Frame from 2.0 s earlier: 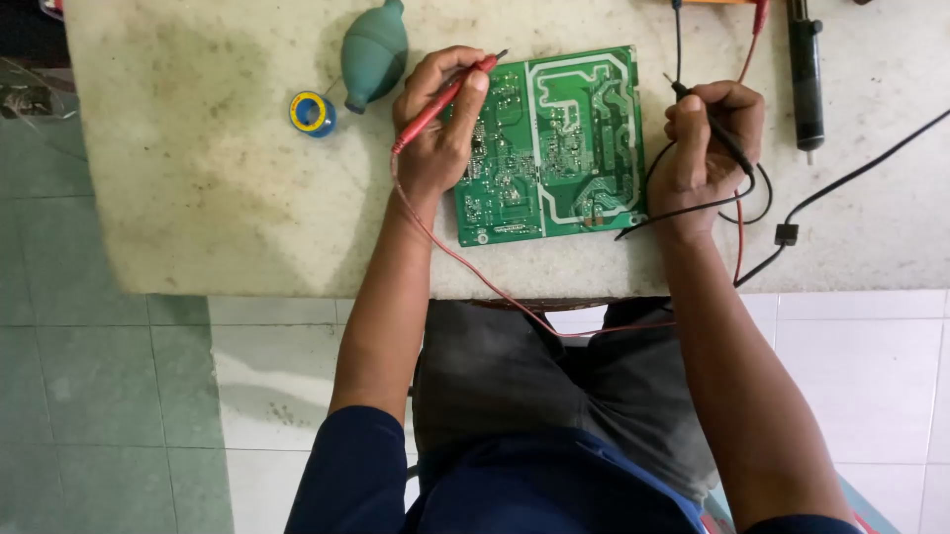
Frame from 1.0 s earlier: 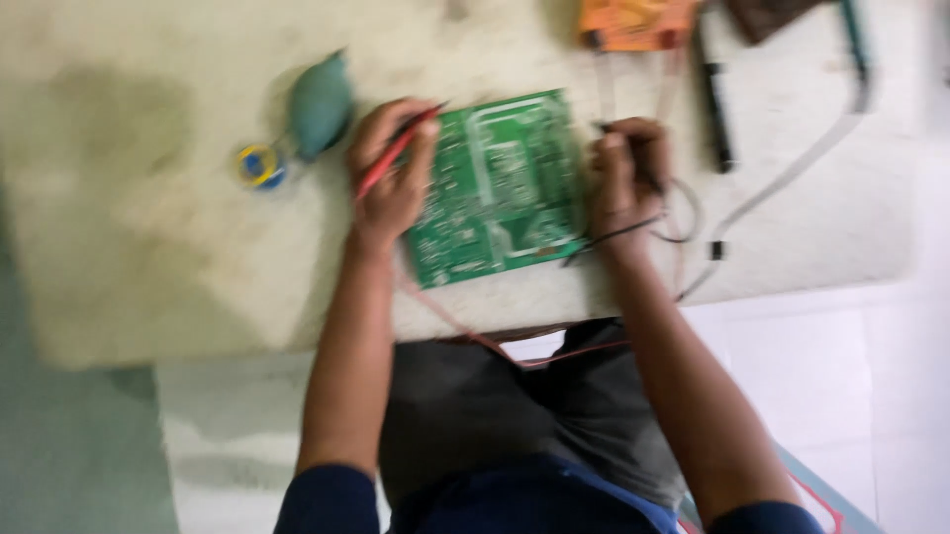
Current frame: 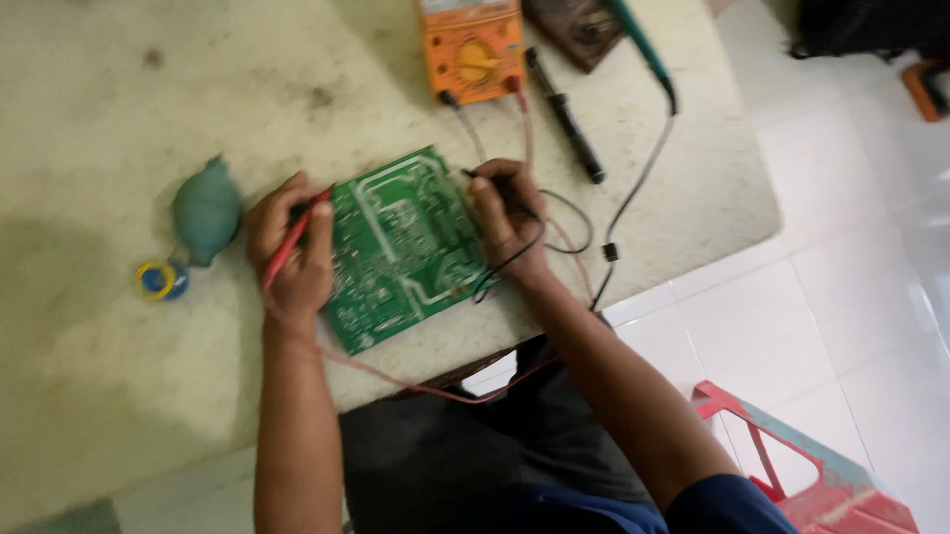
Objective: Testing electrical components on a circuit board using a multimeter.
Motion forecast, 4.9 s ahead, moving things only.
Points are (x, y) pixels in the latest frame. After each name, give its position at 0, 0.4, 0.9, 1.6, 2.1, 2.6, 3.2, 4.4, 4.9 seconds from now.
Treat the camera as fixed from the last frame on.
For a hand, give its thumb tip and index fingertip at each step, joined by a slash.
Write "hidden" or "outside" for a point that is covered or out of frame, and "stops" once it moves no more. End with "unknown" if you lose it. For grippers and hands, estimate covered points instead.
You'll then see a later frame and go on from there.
green circuit board: (404, 248) (375, 251) (323, 230) (351, 227) stops
red multimeter probe: (294, 237) (275, 247) (214, 286) (222, 291) (225, 288) stops
black multimeter probe: (505, 196) (500, 194) (468, 207) stops
left hand: (322, 205)/(314, 194) (297, 216)/(298, 206) (220, 245)/(213, 230) (230, 252)/(228, 236) (234, 250)/(232, 233) stops
right hand: (478, 180)/(480, 173) (482, 176)/(480, 175) (434, 208)/(443, 186) (430, 217)/(454, 203) (432, 217)/(452, 202) (434, 215)/(452, 200) (429, 216)/(453, 201) (442, 215)/(453, 202) (431, 209)/(457, 202)

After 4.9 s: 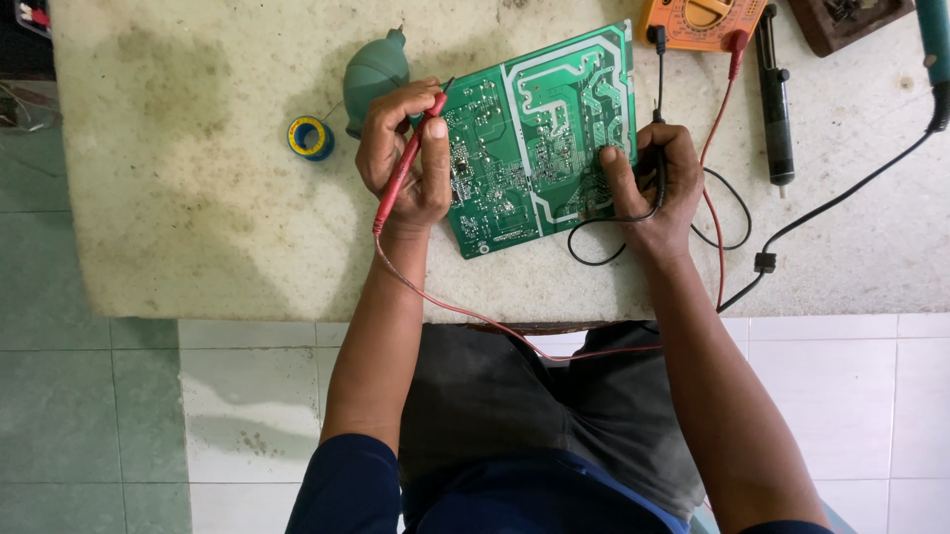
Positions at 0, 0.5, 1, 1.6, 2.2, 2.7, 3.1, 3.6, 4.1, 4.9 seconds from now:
green circuit board: (539, 141) (539, 141) (531, 138) (532, 30) (536, 1) outside outside stops
red multimeter probe: (408, 159) (406, 159) (402, 166) (408, 147) outside (373, 9) (384, 11) (388, 17) (396, 8) (404, 6)
black multimeter probe: (653, 160) (652, 160) (645, 157) outside outside outside (661, 7) stops
left hand: (433, 122)/(431, 103) (431, 121)/(429, 102) (432, 120)/(427, 101) (424, 91)/(419, 74) outside outside outside outside outside outside
right hand: (611, 151)/(639, 152) (597, 160)/(638, 151) (597, 150)/(631, 125) outside outside outside outside outside outside outside

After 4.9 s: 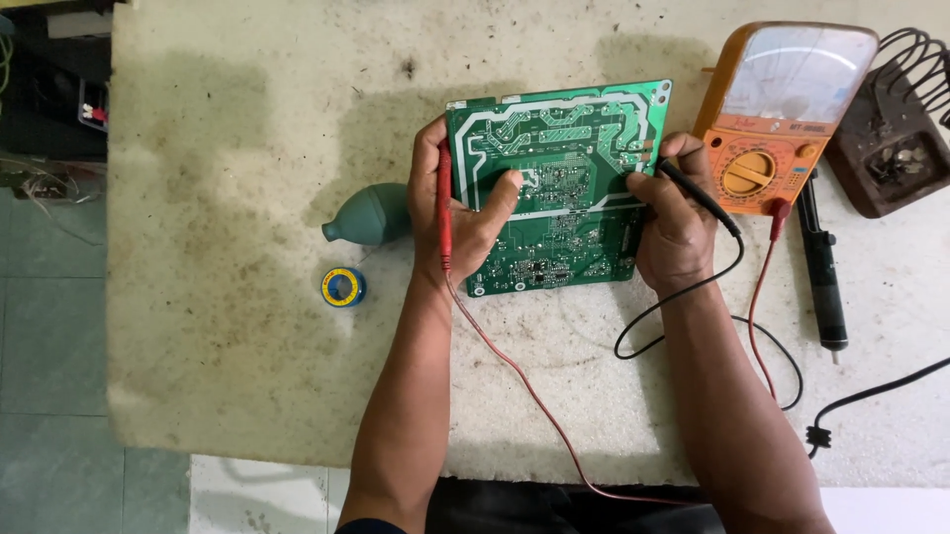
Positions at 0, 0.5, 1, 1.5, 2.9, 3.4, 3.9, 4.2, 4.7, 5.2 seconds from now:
right hand: (633, 174)/(667, 149) (633, 177)/(670, 150) (634, 176)/(667, 151) (633, 176)/(668, 149) (637, 175)/(669, 150) (631, 174)/(666, 147) (629, 172)/(665, 145) (628, 172)/(664, 147) (670, 176)/(666, 147) (624, 172)/(654, 146)

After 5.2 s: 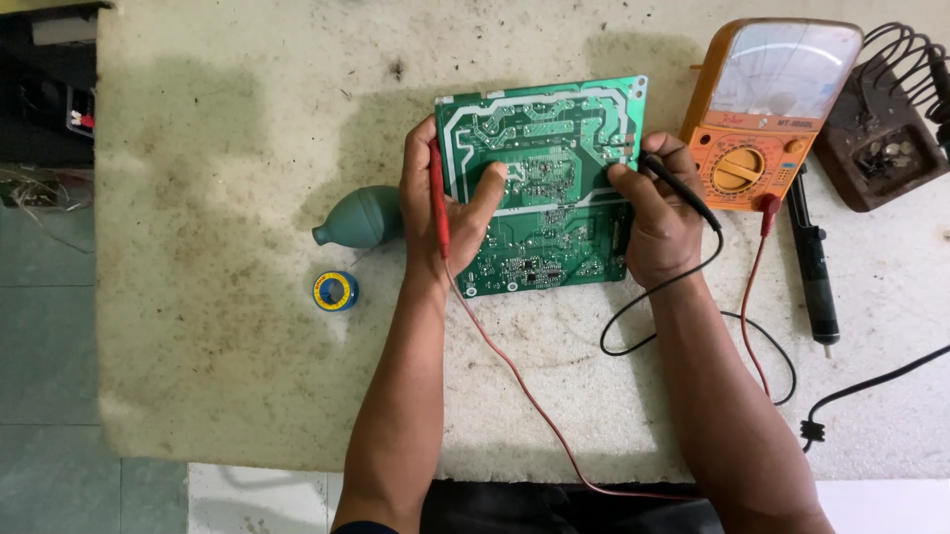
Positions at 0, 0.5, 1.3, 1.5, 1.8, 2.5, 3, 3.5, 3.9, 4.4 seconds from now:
red multimeter probe: (438, 199) (461, 200) (546, 192) (547, 199) (545, 201) (542, 202) (532, 193) (534, 188) stops
black multimeter probe: (680, 190) (661, 198) stops
left hand: (501, 165)/(457, 116) (482, 159)/(439, 118) (589, 180)/(583, 150) (589, 185)/(579, 160) (583, 186)/(579, 163) (584, 183)/(581, 162) (563, 163)/(563, 146) (566, 161)/(568, 143) (574, 156)/(571, 140) (577, 155)/(570, 133)
right hand: (614, 171)/(643, 144) (630, 179)/(609, 150) (634, 183)/(653, 173) (632, 179)/(647, 176) stops

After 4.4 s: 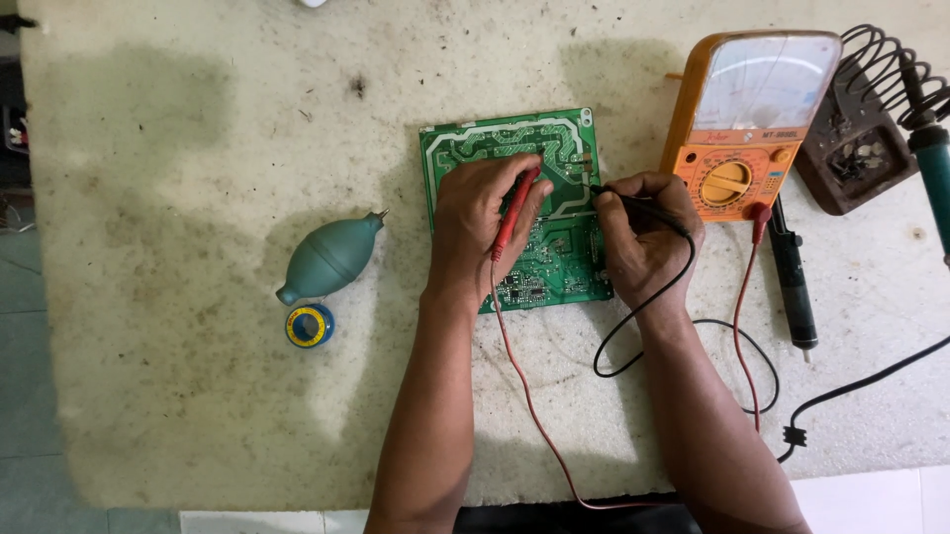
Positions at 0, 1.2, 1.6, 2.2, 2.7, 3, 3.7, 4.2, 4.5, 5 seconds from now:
green circuit board: (515, 211) (515, 211) (515, 211) (515, 211) (523, 210) (512, 212) (517, 178) stops
red multimeter probe: (515, 212) (521, 211) (524, 208) (522, 208) (439, 204) (425, 211) (386, 220) stops
black multimeter probe: (641, 209) (644, 209) (644, 208) (643, 209) (659, 198) (617, 214) (637, 194) (644, 192) stops
left hand: (551, 181)/(543, 159) (560, 187)/(555, 164) (563, 185)/(554, 157) (563, 185)/(552, 155) (465, 162)/(443, 139) (436, 161)/(427, 146) (422, 161)/(384, 158) (422, 159)/(382, 158) (423, 158)/(383, 155) (434, 156)/(384, 149)
right hand: (610, 193)/(621, 189) (612, 194)/(622, 190) (611, 194)/(622, 190) (611, 192)/(622, 188) (615, 182)/(627, 183) (597, 189)/(586, 172) (594, 188)/(621, 161) (606, 180)/(630, 170) (606, 182)/(629, 170) (600, 177)/(624, 168)

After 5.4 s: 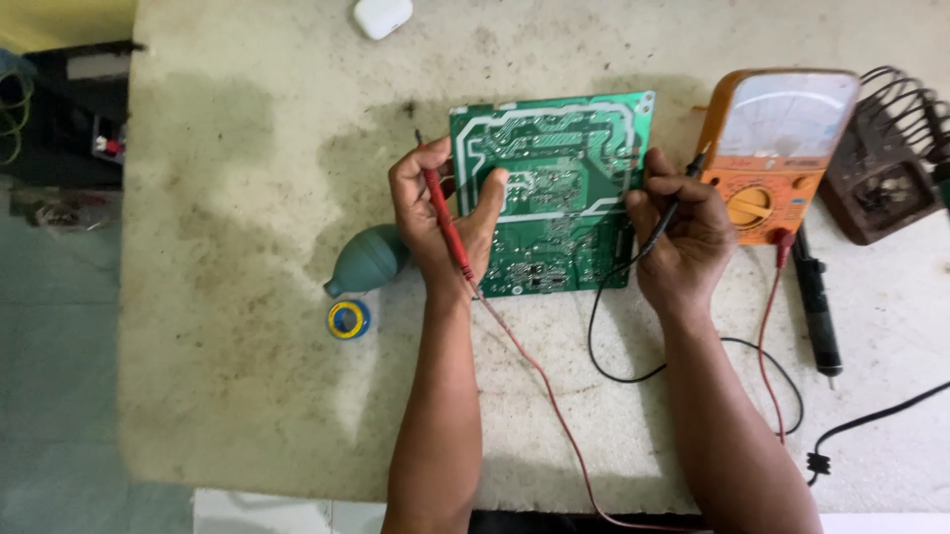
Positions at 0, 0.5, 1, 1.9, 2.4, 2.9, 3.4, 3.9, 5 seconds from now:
green circuit board: (549, 193) (547, 194) (548, 192) (533, 197) (555, 194) (555, 192) (562, 196) (551, 215) (549, 214)
red multimeter probe: (445, 215) (448, 212) (449, 212) (437, 244) (458, 216) (457, 213) (465, 213) (486, 215) (501, 237)
black multimeter probe: (672, 205) (673, 205) (674, 205) (648, 217) (680, 209) (678, 206) (686, 203) (685, 236) (670, 219)
left hand: (499, 174)/(437, 156) (510, 173)/(441, 158) (508, 175)/(442, 158) (505, 181)/(425, 158) (516, 176)/(446, 158) (514, 174)/(450, 160) (521, 177)/(457, 157) (519, 183)/(481, 162) (535, 208)/(540, 196)
right hand: (629, 194)/(652, 187) (627, 194)/(652, 187) (629, 195)/(655, 187) (622, 204)/(636, 205) (636, 195)/(660, 187) (633, 196)/(659, 188) (638, 196)/(668, 188) (665, 195)/(643, 174) (649, 203)/(657, 202)

